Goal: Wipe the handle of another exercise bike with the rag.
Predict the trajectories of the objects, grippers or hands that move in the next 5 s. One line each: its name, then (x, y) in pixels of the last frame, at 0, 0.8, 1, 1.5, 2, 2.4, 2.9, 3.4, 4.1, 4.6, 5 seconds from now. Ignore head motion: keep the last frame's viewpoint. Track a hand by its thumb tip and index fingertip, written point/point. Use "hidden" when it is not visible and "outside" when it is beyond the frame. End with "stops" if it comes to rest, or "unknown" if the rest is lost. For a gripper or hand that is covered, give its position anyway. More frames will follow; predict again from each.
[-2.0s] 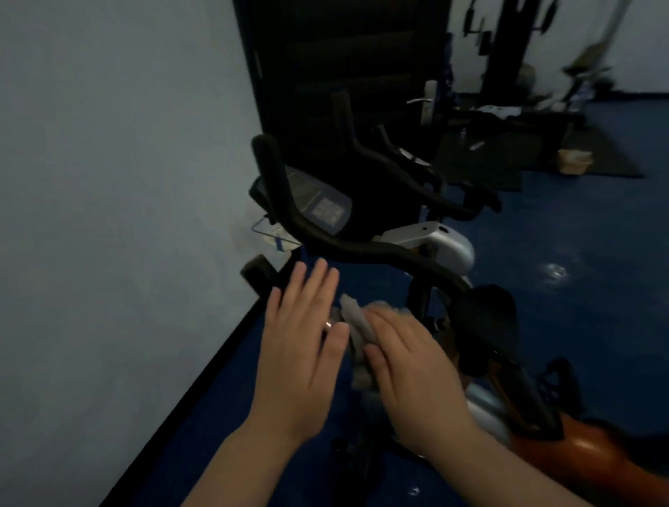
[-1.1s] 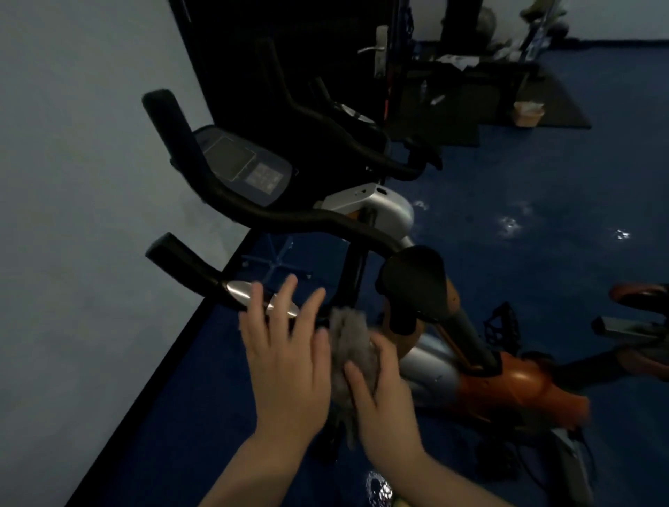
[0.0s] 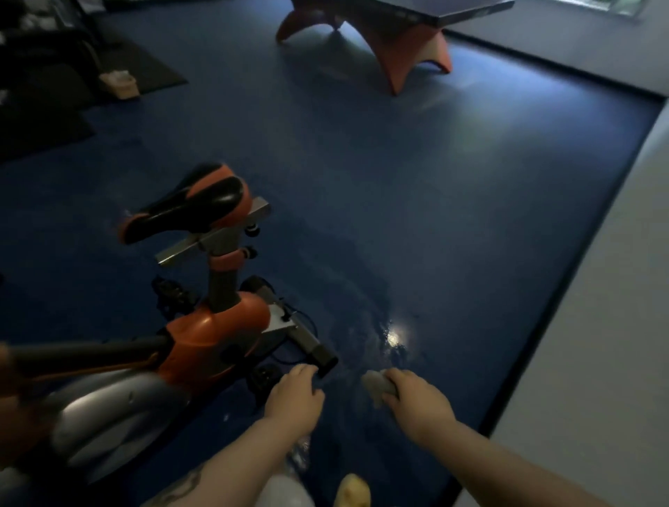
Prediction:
gray rag: (377, 387) (395, 209) (394, 178) (335, 141) (259, 129) (182, 122) (95, 149) outside outside outside outside
left hand: (321, 386)/(315, 361) (366, 225)/(362, 222) (367, 191)/(361, 190) (314, 162)/(306, 166) (244, 154)/(240, 160) (184, 153)/(181, 160) (122, 177)/(118, 189) (4, 214)/outside outside outside outside
right hand: (384, 390)/(380, 376) (404, 209)/(397, 202) (399, 178)/(393, 173) (338, 136)/(332, 138) (263, 125)/(258, 128) (181, 117)/(180, 123) (93, 144)/(93, 152) outside outside outside outside

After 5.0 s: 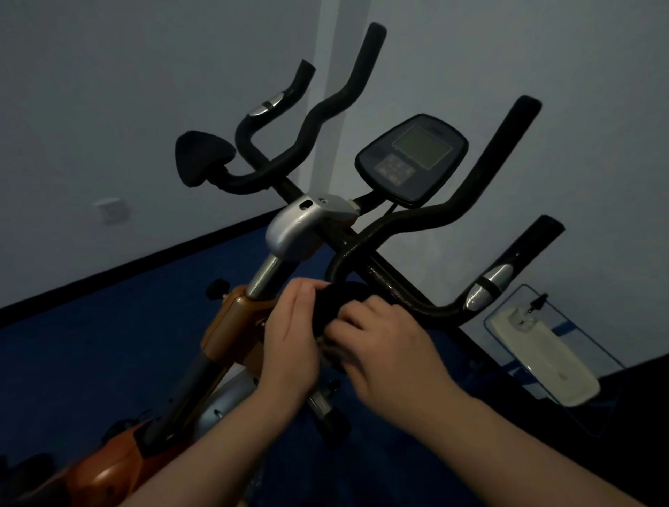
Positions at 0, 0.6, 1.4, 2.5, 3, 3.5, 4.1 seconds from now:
gray rag: (334, 350) (375, 298) (378, 268) (484, 254) (491, 245) (492, 232) (568, 251)
left hand: (310, 285)/(337, 294) (331, 274)/(347, 283) (369, 281)/(367, 280) (418, 276)/(421, 280) (428, 279)/(418, 290) (424, 281)/(415, 291) (422, 281)/(415, 294)
right hand: (338, 352)/(326, 341) (377, 304)/(383, 307) (370, 276)/(372, 252) (492, 258)/(492, 257) (510, 241)/(505, 241) (507, 222)/(509, 223) (550, 252)/(570, 255)

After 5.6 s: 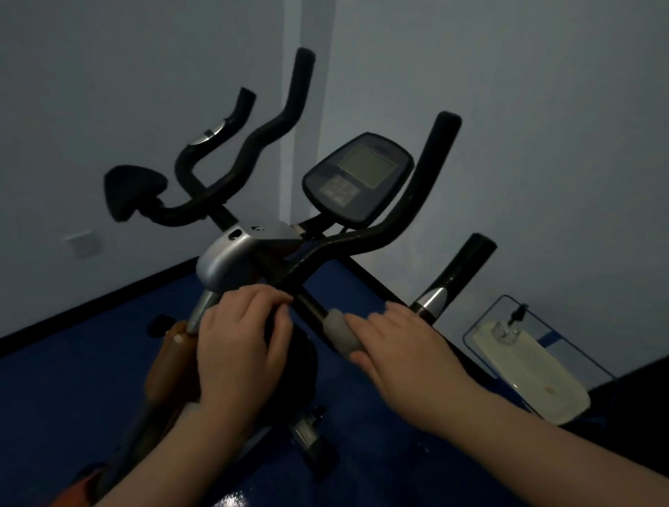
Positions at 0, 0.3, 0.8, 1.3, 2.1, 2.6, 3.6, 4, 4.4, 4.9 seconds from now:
gray rag: (342, 332) (318, 308) (305, 267) (301, 241) (382, 209) (375, 205) (411, 168) (405, 188) (385, 210) (431, 179)
left hand: (282, 305)/(289, 302) (273, 309)/(282, 302) (241, 303)/(247, 306) (223, 310)/(249, 312) (260, 289)/(265, 280) (290, 252)/(303, 244) (346, 248)/(356, 226) stops
right hand: (353, 349)/(353, 324) (320, 334)/(318, 293) (304, 271)/(294, 259) (304, 246)/(293, 237) (380, 202)/(377, 196) (372, 208)/(374, 200) (411, 191)/(402, 181) (393, 200)/(388, 198) (384, 211)/(372, 211) (441, 169)/(455, 149)

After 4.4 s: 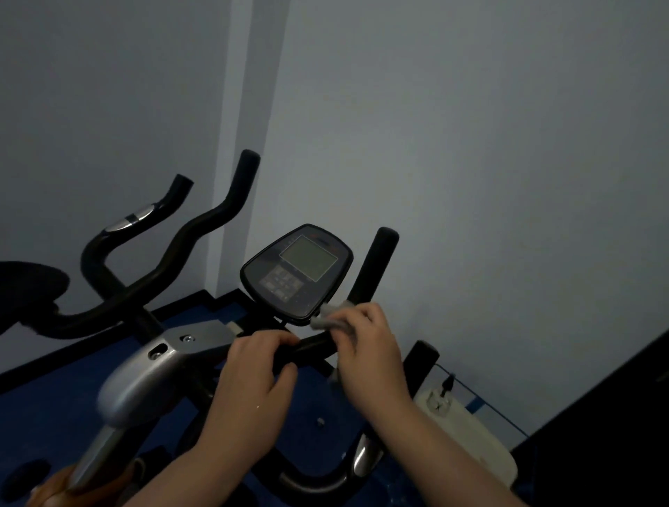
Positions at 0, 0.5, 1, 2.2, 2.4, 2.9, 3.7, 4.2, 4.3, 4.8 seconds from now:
gray rag: (333, 319) (375, 284) (374, 292) (254, 348) (195, 403) (194, 415) (177, 382) (170, 339) (136, 353) (172, 322)
left hand: (294, 360)/(305, 339) (296, 361)/(308, 339) (293, 358)/(302, 335) (177, 446)/(183, 431) (164, 453)/(169, 447) (150, 448)/(154, 454) (160, 453)/(175, 447) (162, 453)/(173, 453) (163, 454)/(169, 453) (89, 393)/(105, 397)
right hand: (333, 321)/(321, 319) (384, 277)/(393, 257) (381, 282)/(373, 278) (255, 356)/(251, 344) (192, 421)/(174, 413) (196, 412)/(181, 412) (182, 398)/(185, 390) (171, 344)/(170, 334) (155, 349)/(141, 337) (170, 341)/(176, 319)

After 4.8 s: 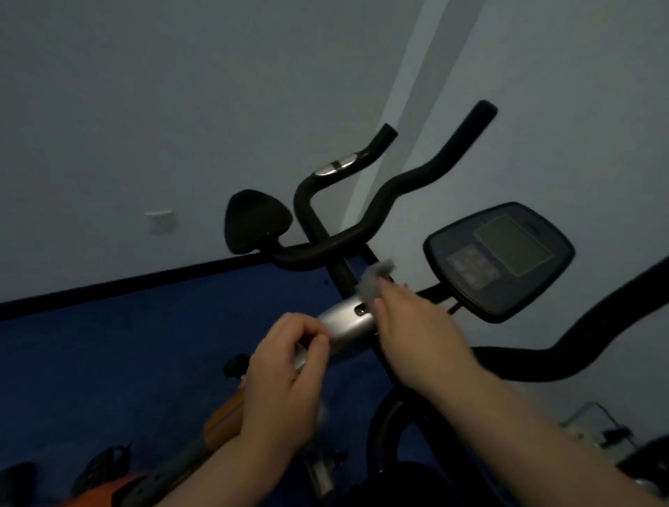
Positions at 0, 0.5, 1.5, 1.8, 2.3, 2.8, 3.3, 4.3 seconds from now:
gray rag: (375, 282) (382, 289) (512, 245) (480, 280) (468, 271) (467, 230) (538, 230) (405, 348)
left hand: (325, 336)/(333, 344) (354, 280)/(366, 284) (424, 288)/(419, 291) (423, 292)/(418, 298) (428, 296)/(421, 297) (415, 288)/(412, 298) (416, 284)/(414, 292) (373, 357)/(390, 350)
right hand: (374, 302)/(375, 280) (374, 316)/(371, 285) (480, 232)/(503, 206) (450, 293)/(461, 254) (455, 291)/(472, 255) (438, 231)/(458, 201) (495, 233)/(536, 212) (415, 366)/(405, 344)

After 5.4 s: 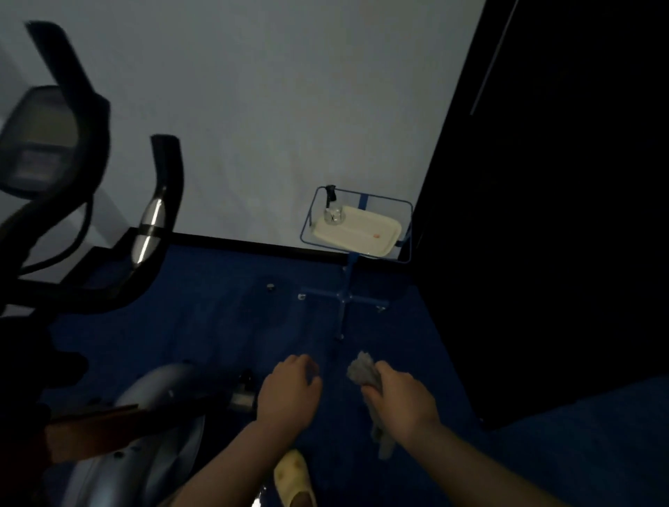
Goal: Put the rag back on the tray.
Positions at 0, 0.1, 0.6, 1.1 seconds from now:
gray rag: (367, 378) (367, 362) (376, 258) (365, 215)
left hand: (315, 370)/(316, 369) (322, 351)/(322, 354) (327, 267)/(328, 270) (331, 226)/(333, 231)
right hand: (363, 379)/(374, 385) (364, 364)/(375, 369) (374, 260)/(384, 257) (365, 217)/(369, 215)

